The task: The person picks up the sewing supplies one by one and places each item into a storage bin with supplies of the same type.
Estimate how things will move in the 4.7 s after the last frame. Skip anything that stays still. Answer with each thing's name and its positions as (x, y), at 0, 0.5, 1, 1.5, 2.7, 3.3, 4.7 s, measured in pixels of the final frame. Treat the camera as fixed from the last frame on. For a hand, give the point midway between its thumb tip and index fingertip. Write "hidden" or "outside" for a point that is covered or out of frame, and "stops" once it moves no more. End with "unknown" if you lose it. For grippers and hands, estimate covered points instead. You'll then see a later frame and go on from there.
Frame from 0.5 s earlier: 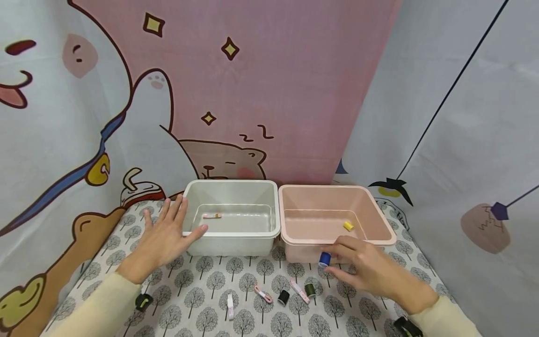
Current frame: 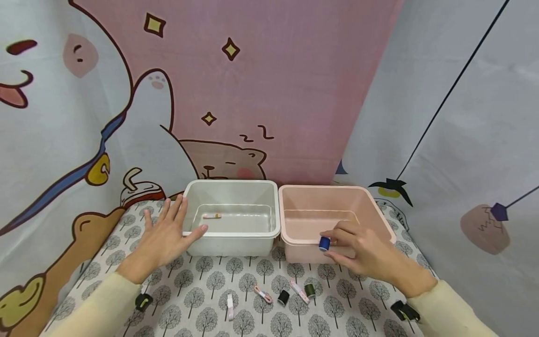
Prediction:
blue thread spool: (324, 243) (322, 220) (316, 198) (304, 189) (301, 227) stops
right hand: (329, 247) (328, 224) (322, 201) (310, 190) (314, 204) (320, 236) (313, 288)

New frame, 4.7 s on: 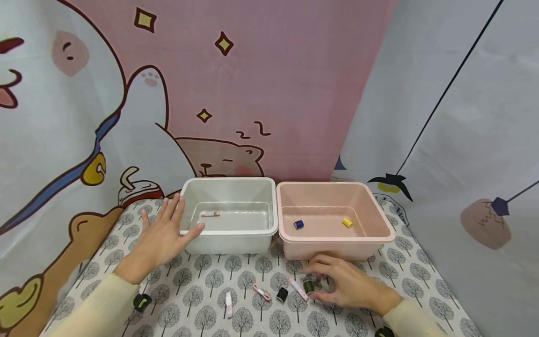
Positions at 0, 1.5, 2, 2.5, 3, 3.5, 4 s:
dark green thread spool: (308, 286) (309, 286) (309, 281) (310, 275) (310, 268) (313, 250) (317, 228)
right hand: (311, 286) (311, 290) (312, 284) (313, 278) (314, 272) (318, 254) (323, 232)

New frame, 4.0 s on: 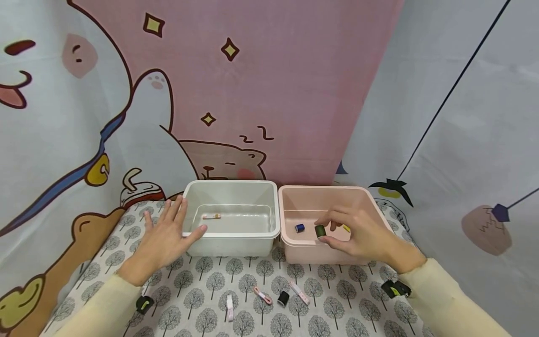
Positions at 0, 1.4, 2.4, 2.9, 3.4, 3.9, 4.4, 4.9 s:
dark green thread spool: (320, 231) (321, 196) (308, 229) stops
right hand: (326, 235) (327, 199) (328, 198) (331, 203) (329, 218) (326, 234) (316, 251) (307, 270)

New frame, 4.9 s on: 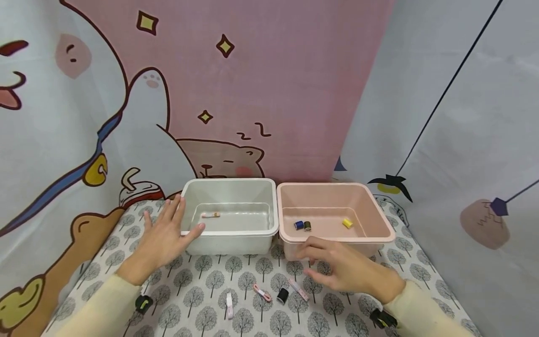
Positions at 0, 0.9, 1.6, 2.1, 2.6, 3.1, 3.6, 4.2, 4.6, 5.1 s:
pale pink nail clipper: (299, 289) (299, 289) (301, 290) (302, 289) (304, 290) (298, 281) (291, 267) (271, 237) (263, 222) (255, 207)
right hand: (305, 268) (299, 291) (301, 294) (303, 295) (308, 291) (305, 284) (298, 274) (278, 242) (271, 224) (262, 209)

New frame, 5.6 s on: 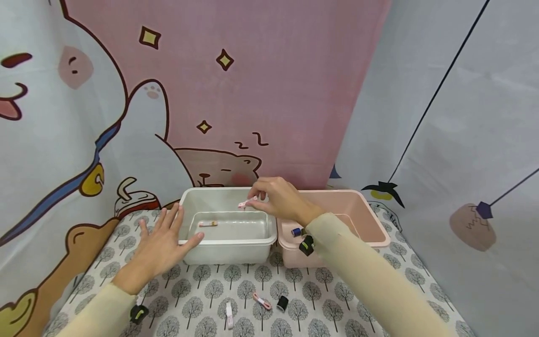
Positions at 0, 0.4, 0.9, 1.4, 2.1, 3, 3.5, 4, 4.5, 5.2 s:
pale pink nail clipper: (248, 202) (242, 198) (236, 194) (250, 227) stops
right hand: (254, 203) (248, 198) (240, 193) (247, 191) (256, 199) (269, 224) (276, 244) (279, 267) (281, 287) (280, 303)

